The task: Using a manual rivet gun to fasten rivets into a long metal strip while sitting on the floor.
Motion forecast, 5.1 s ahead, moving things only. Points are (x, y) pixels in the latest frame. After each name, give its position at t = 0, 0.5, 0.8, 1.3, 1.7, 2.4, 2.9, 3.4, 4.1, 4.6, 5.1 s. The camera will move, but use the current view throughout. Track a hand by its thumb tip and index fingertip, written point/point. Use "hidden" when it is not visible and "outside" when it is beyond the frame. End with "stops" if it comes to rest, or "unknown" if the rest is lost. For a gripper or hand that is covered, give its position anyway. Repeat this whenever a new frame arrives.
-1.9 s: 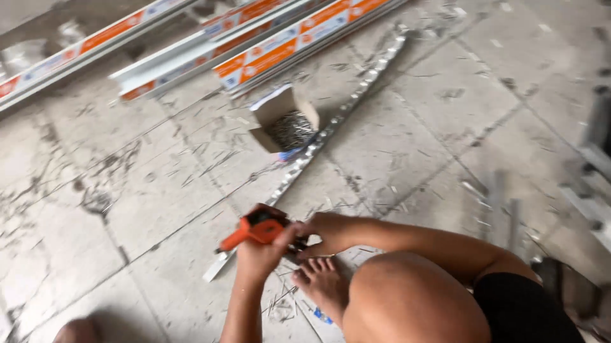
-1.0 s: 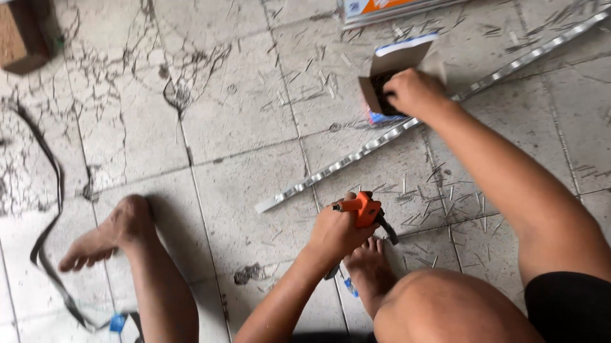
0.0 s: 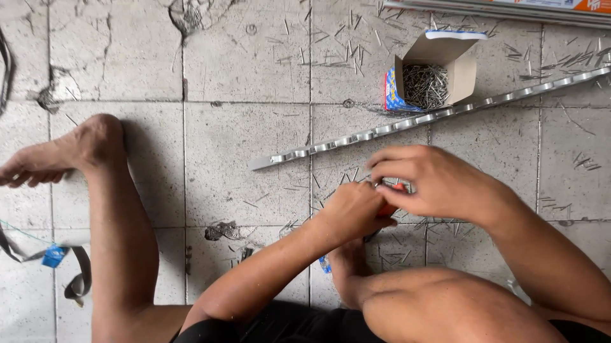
orange and black rivet gun: (390, 202) (459, 175) (394, 178) (392, 171) (397, 157) (400, 167) stops
small silver rivet: (375, 185) (459, 166) (365, 130) hidden hidden hidden hidden hidden hidden hidden hidden
left hand: (389, 220)/(377, 205) (440, 185)/(429, 171) (397, 155)/(391, 160) (356, 168)/(343, 142) (377, 158)/(368, 153) (385, 137)/(400, 156) (386, 136)/(402, 154) (379, 133)/(399, 151) stops
right hand: (385, 183)/(372, 180) (399, 223)/(404, 200) (382, 217)/(379, 220) (398, 195)/(391, 209) (400, 195)/(415, 206) (397, 210)/(417, 211) (397, 206)/(417, 215) (401, 204)/(416, 215) (415, 217)/(424, 221) (398, 207)/(416, 212) (401, 201)/(420, 210)

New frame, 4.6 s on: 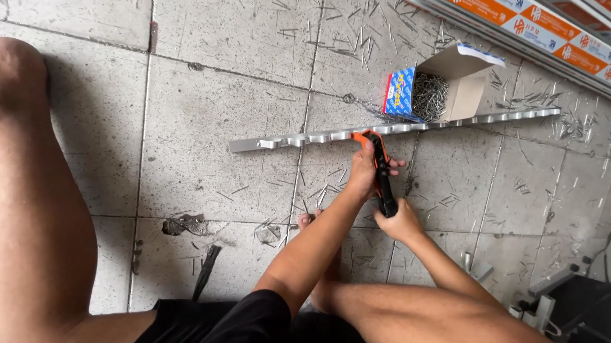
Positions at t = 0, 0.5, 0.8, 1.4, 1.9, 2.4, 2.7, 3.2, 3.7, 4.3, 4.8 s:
orange and black rivet gun: (381, 171) (385, 171) (392, 181) (391, 182) (383, 174) (379, 177) (370, 193) (341, 200) (332, 207) (390, 159) (369, 172)
small silver rivet: hidden hidden hidden hidden hidden hidden hidden (441, 155) (412, 193) (370, 118) hidden
left hand: (368, 140)/(386, 161) (369, 140)/(386, 159) (373, 142)/(385, 159) (375, 146)/(381, 162) (371, 142)/(384, 161) (380, 205)/(365, 175) (371, 204)/(369, 184) (343, 199)/(346, 185) (336, 206)/(341, 193) (427, 183)/(399, 158) (336, 146)/(322, 127)
right hand: (373, 213)/(389, 220) (377, 208)/(395, 219) (428, 238)/(436, 238) (426, 234)/(417, 216) (375, 209)/(387, 222) (414, 198)/(410, 187) (439, 100)/(427, 88) (447, 165)/(444, 160) (413, 195)/(413, 174) (348, 192)/(352, 195) (379, 198)/(370, 215)

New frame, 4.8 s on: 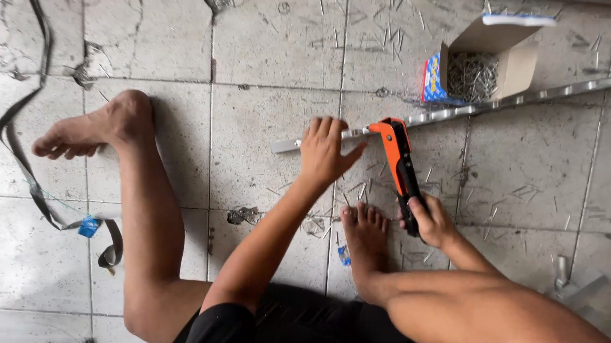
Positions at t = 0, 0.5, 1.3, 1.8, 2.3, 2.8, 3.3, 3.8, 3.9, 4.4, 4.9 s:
orange and black rivet gun: (401, 170) (395, 158) (413, 138) (407, 162) (405, 161) (419, 167) (425, 170) (426, 173) (432, 175) stops
long metal strip with clips: (451, 113) (455, 114) (470, 108) (471, 110) (479, 110) stops
left hand: (362, 145)/(344, 129) (353, 130)/(349, 129) (361, 130)/(356, 128) (357, 131)/(356, 127) (401, 154)/(397, 164) (391, 132)/(409, 142) (400, 136)/(413, 147) (397, 138)/(421, 147) (405, 135)/(426, 148) (406, 142)/(423, 152) (408, 140)/(428, 150)
right hand: (411, 196)/(405, 213) (416, 184)/(420, 203) (448, 145)/(449, 137) (408, 170)/(406, 173) (401, 169)/(411, 169) (436, 201)/(454, 180) (471, 221)/(478, 217) (464, 229)/(469, 229) (476, 228)/(489, 226) (474, 233)/(486, 224) (439, 227)/(449, 224)

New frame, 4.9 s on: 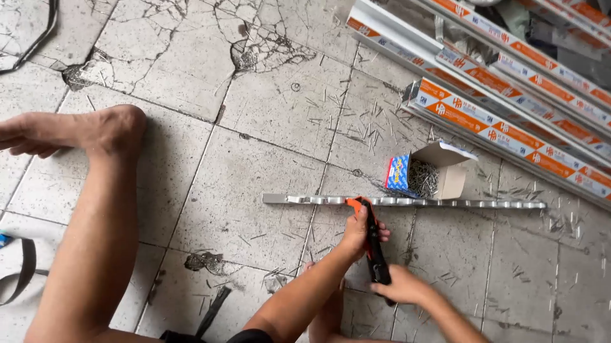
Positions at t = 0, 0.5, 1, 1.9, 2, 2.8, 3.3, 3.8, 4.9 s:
orange and black rivet gun: (373, 243) (376, 234) (377, 234) (370, 233) (375, 239) (372, 239) (372, 230) (388, 219) (340, 231)
left hand: (363, 207)/(375, 220) (365, 203)/(378, 214) (364, 201)/(379, 217) (359, 198)/(370, 217) (365, 202)/(369, 219) (360, 199)/(370, 216) (359, 200)/(372, 217) (401, 239)/(393, 205) (357, 223)/(352, 224)
right hand: (377, 289)/(384, 288) (372, 272)/(383, 277) (372, 274)/(387, 282) (366, 278)/(379, 279) (396, 298)/(406, 299) (380, 288)/(391, 292) (367, 262)/(381, 276) (384, 263)/(388, 257) (405, 228)/(407, 217)

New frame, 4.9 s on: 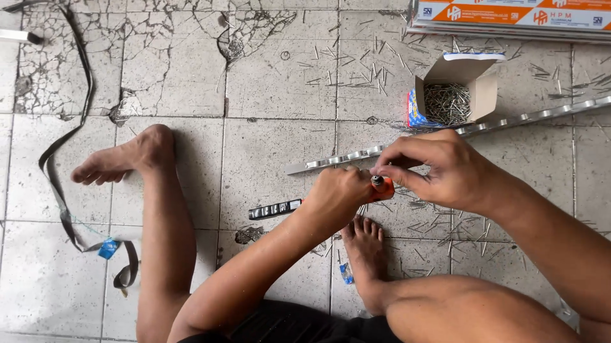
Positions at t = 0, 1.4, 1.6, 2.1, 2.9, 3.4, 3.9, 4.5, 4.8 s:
orange and black rivet gun: (348, 195) (373, 160) (383, 176) (381, 179) (381, 165) (383, 180) (388, 183) (389, 182) (384, 180)
long metal strip with clips: (462, 131) (462, 131) (444, 132) stops
small silver rivet: (376, 176) (324, 126) hidden hidden hidden hidden hidden hidden hidden
left hand: (364, 183)/(359, 185) (371, 152)/(359, 157) (339, 165)/(324, 156) (339, 158)/(334, 152) (374, 193)/(362, 181) (367, 172)/(370, 170) (353, 157)/(378, 159) (349, 154)/(376, 163) (351, 155)/(380, 165)
right hand: (385, 181)/(381, 170) (383, 196)/(379, 201) (401, 192)/(401, 209) (394, 187)/(399, 208) (399, 175)/(412, 194) (393, 190)/(399, 215) (435, 216)/(432, 215) (424, 220)/(427, 223) (398, 220)/(414, 221)

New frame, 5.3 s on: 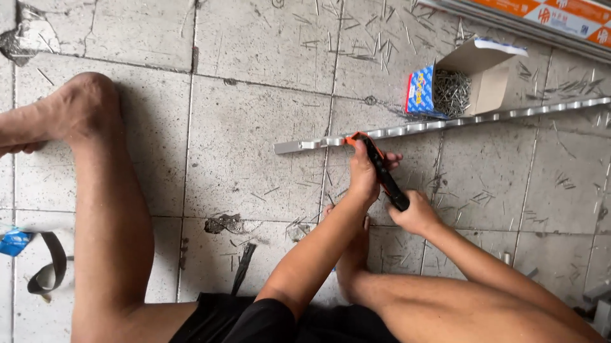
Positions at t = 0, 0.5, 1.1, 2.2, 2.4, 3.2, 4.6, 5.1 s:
orange and black rivet gun: (381, 171) (381, 166) (386, 166) (392, 170) (390, 168) (391, 165) (330, 197) (324, 208)
small silver rivet: hidden hidden hidden hidden hidden hidden (423, 128) (392, 198)
left hand: (355, 140)/(380, 154) (350, 136)/(380, 149) (355, 136)/(383, 149) (361, 135)/(387, 150) (363, 137)/(386, 152) (368, 132)/(391, 148) (349, 191)/(355, 177) (352, 200)/(353, 189)
right hand: (388, 207)/(400, 211) (391, 203)/(405, 208) (391, 206)/(409, 212) (398, 217)/(409, 220) (392, 207)/(408, 215) (392, 203)/(414, 213) (434, 110)/(432, 107) (407, 193)/(394, 193)

